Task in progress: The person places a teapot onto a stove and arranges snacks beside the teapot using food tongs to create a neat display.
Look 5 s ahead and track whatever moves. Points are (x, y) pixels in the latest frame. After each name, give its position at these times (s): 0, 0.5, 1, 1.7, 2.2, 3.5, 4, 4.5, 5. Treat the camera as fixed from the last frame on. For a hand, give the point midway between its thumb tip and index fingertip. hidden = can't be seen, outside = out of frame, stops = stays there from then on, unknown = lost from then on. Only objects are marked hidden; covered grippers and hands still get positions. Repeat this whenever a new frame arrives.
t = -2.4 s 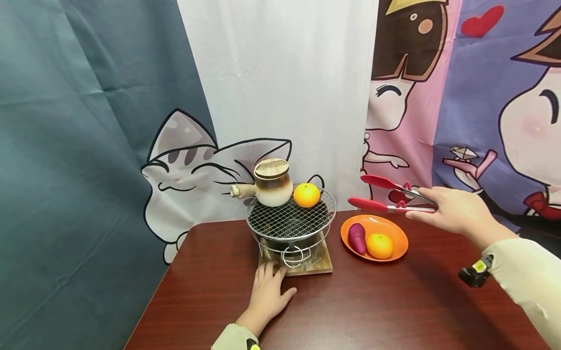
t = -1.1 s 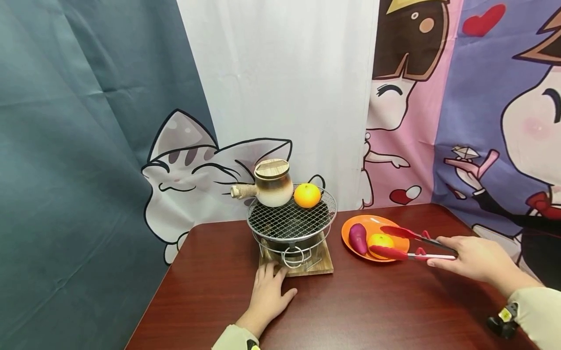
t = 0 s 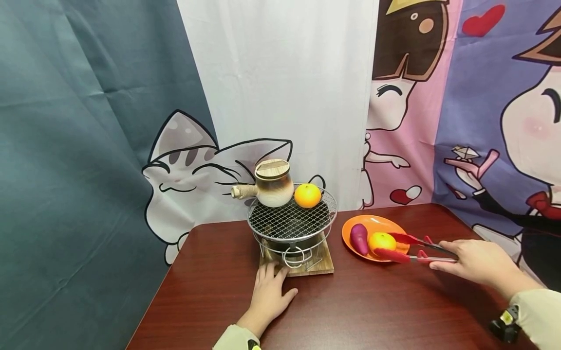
red-tipped food tongs: (422, 250) (421, 239) (423, 224) (410, 210) (399, 202) (361, 207) (350, 210) (350, 209) (360, 204)
orange mandarin: (382, 244) (381, 233) (380, 218) (367, 205) (354, 199) (317, 207) (307, 212) stops
right hand: (438, 257) (438, 246) (439, 230) (426, 216) (414, 208) (376, 213) (365, 216) (365, 215) (374, 209)

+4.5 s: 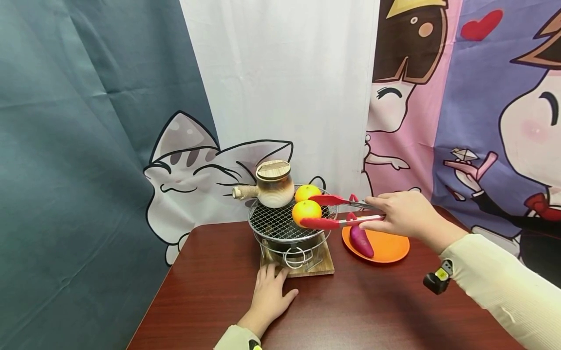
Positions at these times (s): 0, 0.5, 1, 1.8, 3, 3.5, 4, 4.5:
red-tipped food tongs: (351, 210) (361, 205) (380, 202) (401, 215) (390, 245) (393, 242) (397, 220) (392, 207)
purple sweet potato: (361, 241) (361, 241) (361, 241) (361, 241) (361, 239) (361, 235) (361, 213) (353, 197)
right hand: (365, 216) (375, 210) (396, 211) (413, 222) (403, 254) (406, 250) (408, 230) (407, 215)

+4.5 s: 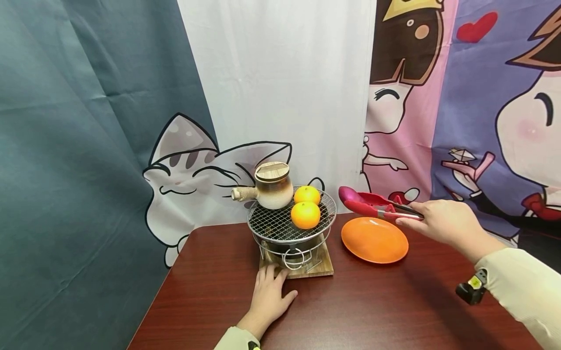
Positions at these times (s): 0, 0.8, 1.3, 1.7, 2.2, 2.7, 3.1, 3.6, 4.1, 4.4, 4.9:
red-tipped food tongs: (390, 207) (370, 193) (349, 186) (324, 185) (299, 194) (285, 198) (279, 204) (278, 206) (278, 206) (278, 200) (309, 177)
purple sweet potato: (352, 197) (332, 182) (303, 178) (281, 180) (271, 197) (269, 208) (272, 216) stops
right hand: (405, 215) (395, 207) (367, 197) (347, 196) (324, 199) (303, 203) (297, 207) (295, 209) (294, 209) (297, 203) (332, 180)

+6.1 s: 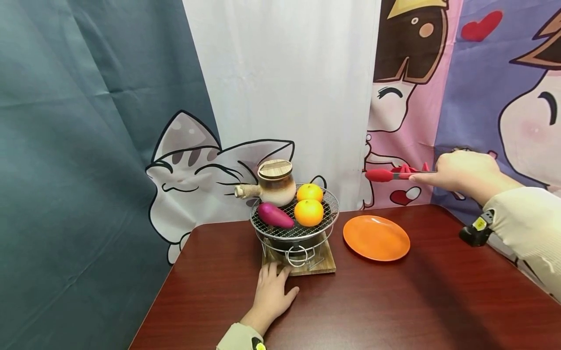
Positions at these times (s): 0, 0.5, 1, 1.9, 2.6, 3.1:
red-tipped food tongs: (406, 173) (421, 191) (430, 206) (434, 226) (441, 235) hidden
right hand: (431, 185) (444, 199) (451, 218) (451, 236) (457, 252) unknown

